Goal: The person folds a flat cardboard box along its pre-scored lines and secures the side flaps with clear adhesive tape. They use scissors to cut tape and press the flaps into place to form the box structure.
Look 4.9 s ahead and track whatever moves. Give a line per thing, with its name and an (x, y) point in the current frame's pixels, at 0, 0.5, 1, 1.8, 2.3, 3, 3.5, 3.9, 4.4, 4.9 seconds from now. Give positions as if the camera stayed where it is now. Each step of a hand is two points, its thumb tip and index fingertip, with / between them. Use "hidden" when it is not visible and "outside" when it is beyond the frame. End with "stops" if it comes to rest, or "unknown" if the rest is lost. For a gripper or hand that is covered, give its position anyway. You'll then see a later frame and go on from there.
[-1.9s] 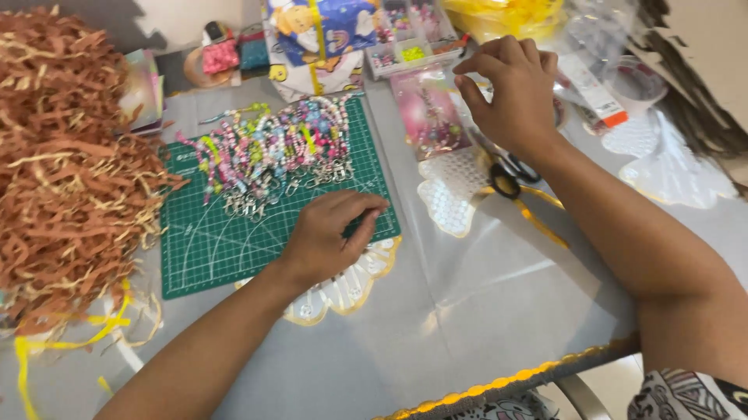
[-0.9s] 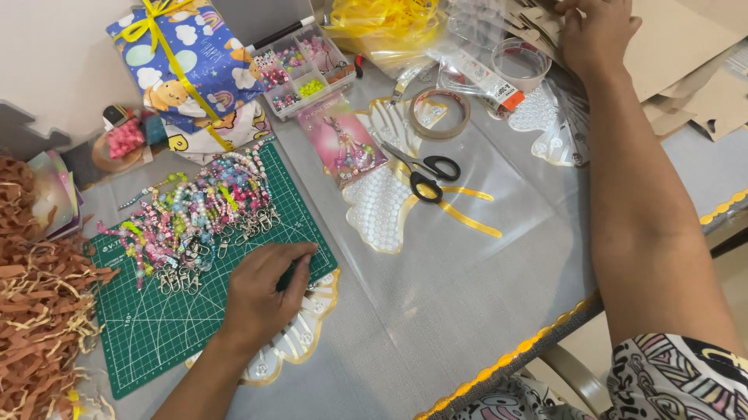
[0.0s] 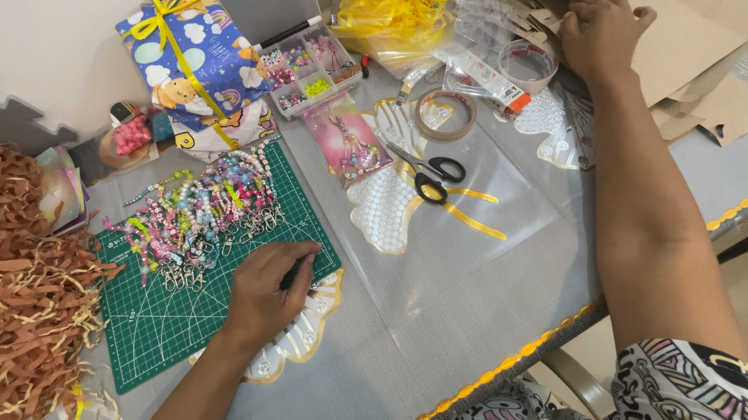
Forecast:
flat brown cardboard box blank: (676, 41) (628, 66) hidden (215, 252) (246, 315) (249, 300) (242, 299) (230, 288) (233, 291) (222, 301)
left hand: (311, 257)/(319, 246) (307, 254)/(317, 248) (321, 258)/(330, 250) (189, 231)/(170, 210) (208, 273)/(188, 246) (164, 263)/(143, 243) (147, 258)/(116, 259) (120, 256)/(60, 265) (101, 264)/(35, 270) (273, 318)/(268, 299)

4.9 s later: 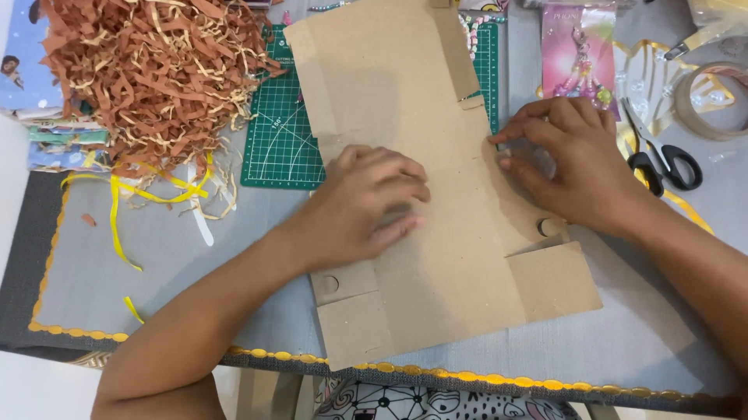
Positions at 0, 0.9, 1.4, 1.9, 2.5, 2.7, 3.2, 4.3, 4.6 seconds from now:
flat brown cardboard box blank: (423, 181) (410, 171) (402, 164) (402, 154) (409, 151) (409, 150) (405, 155) (403, 148) (402, 147)
left hand: (415, 220)/(421, 200) (408, 201)/(427, 150) (423, 351)/(427, 232) (393, 267)/(389, 257) (370, 228)/(330, 226) (367, 230)/(334, 227) (363, 242)/(340, 226) (392, 269)/(396, 234) (351, 262)/(348, 240)
right hand: (507, 163)/(495, 143) (505, 179)/(497, 163) (509, 336)/(464, 237) (517, 253)/(503, 245) (515, 208)/(520, 193) (511, 204)/(506, 186) (520, 221)/(507, 187) (486, 256)/(444, 238) (542, 255)/(500, 235)

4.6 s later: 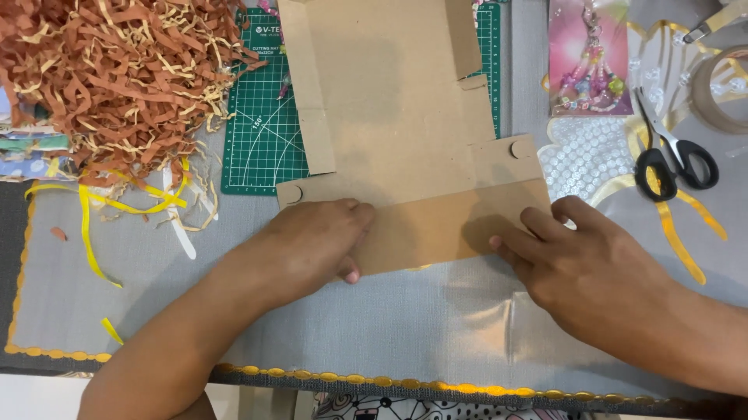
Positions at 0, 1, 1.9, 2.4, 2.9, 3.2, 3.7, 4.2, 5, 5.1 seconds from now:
flat brown cardboard box blank: (397, 146) (398, 144) (396, 131) (395, 128) (391, 139) (385, 164) (398, 185) (403, 190) (390, 153) (383, 144)
left hand: (345, 271)/(342, 248) (297, 287)/(298, 254) (438, 260)/(439, 170) (425, 262)/(364, 165) (427, 258)/(364, 210) (407, 274)/(394, 291) (410, 246)/(377, 234) (363, 202)/(362, 186) (254, 106)/(335, 156) (247, 93)/(310, 139)
right hand: (548, 260)/(503, 239) (596, 254)/(560, 246) (454, 261)/(431, 193) (465, 266)/(492, 174) (461, 262)/(484, 179) (492, 256)/(517, 231) (567, 262)/(514, 255) (554, 308)/(486, 249) (541, 83)/(544, 96) (532, 57)/(541, 74)

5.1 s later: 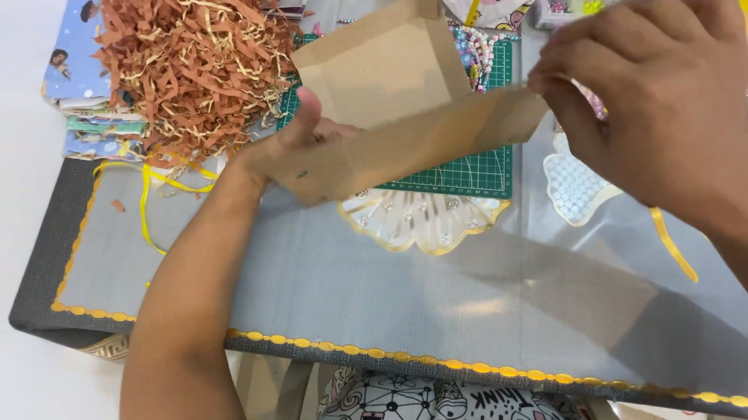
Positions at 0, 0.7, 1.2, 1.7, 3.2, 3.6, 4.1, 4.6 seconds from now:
flat brown cardboard box blank: (415, 134) (391, 100) (394, 102) (433, 163) (445, 146) (446, 149) (446, 155) (440, 153)
left hand: (304, 91)/(348, 135) (281, 65)/(347, 105) (264, 53)/(357, 96) (281, 60)/(300, 35) (449, 297)/(452, 233) (427, 275)/(431, 241) (413, 245)/(409, 236) (391, 253)/(384, 220)
right hand: (540, 61)/(547, 73) (480, 60)/outside (504, 112)/(511, 88) (539, 185)/(567, 142) (508, 250)/(485, 216) (538, 232)/(518, 208) (537, 231)/(526, 208) (523, 222)/(533, 220)

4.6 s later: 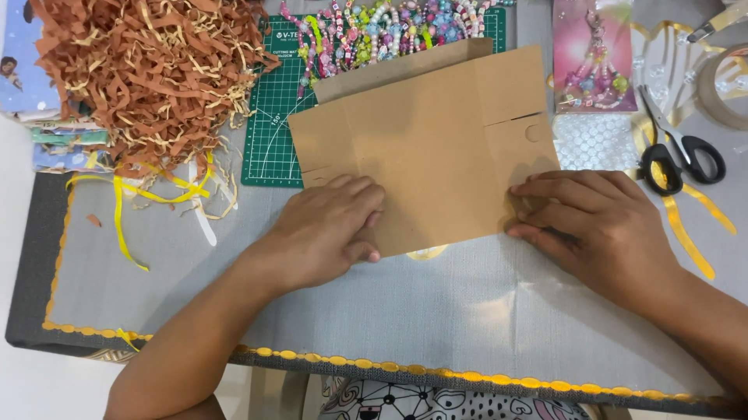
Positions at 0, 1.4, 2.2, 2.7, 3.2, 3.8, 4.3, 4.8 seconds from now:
flat brown cardboard box blank: (421, 152) (420, 168) (451, 263) (470, 294) (455, 239) (463, 150) (423, 160) (409, 161)
left hand: (374, 260)/(363, 228) (308, 167)/(293, 117) (355, 365)/(415, 328) (360, 198)/(318, 124) (284, 140)/(267, 149) (258, 148)/(268, 139) (260, 164)/(288, 163) (246, 164)/(302, 139)
right hand: (513, 226)/(524, 223) (522, 227)/(525, 220) (544, 255)/(551, 160) (584, 269)/(546, 274) (607, 148)/(581, 145) (676, 152)/(709, 45) (602, 163)/(614, 132) (563, 195)/(585, 125)

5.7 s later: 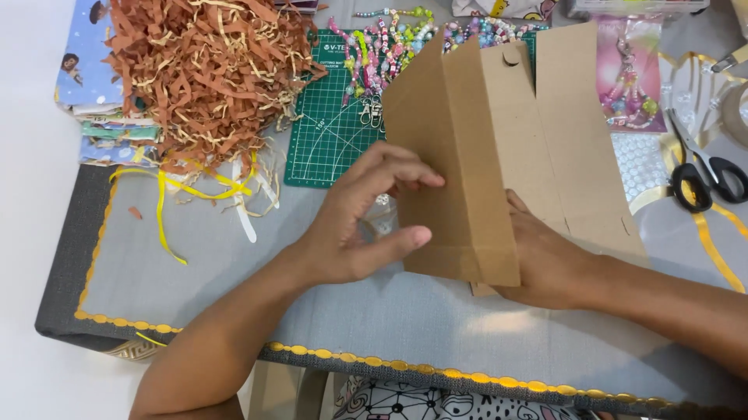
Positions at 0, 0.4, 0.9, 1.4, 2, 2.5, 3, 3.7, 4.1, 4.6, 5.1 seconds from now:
flat brown cardboard box blank: (485, 169) (490, 175) (496, 188) (495, 189) (497, 184) (498, 188) (495, 183) (491, 179) (496, 184) stops
left hand: (424, 229)/(434, 184) (437, 232)/(444, 152) (438, 246)/(448, 190) (434, 252)/(452, 190) (429, 256)/(437, 172) (444, 302)/(438, 171) (428, 251)/(427, 168) (369, 158)/(388, 140) (438, 205)/(440, 155) (444, 225)/(439, 161) (449, 264)/(434, 157)
right hand: (477, 241)/(454, 219) (548, 144)/(508, 148) (500, 188)/(508, 115) (495, 183)/(479, 130) (484, 268)/(462, 172) (485, 277)/(462, 175) (487, 276)/(465, 173) (486, 275)/(464, 172) (469, 229)/(456, 156) (473, 199)/(474, 144) (529, 257)/(489, 153)

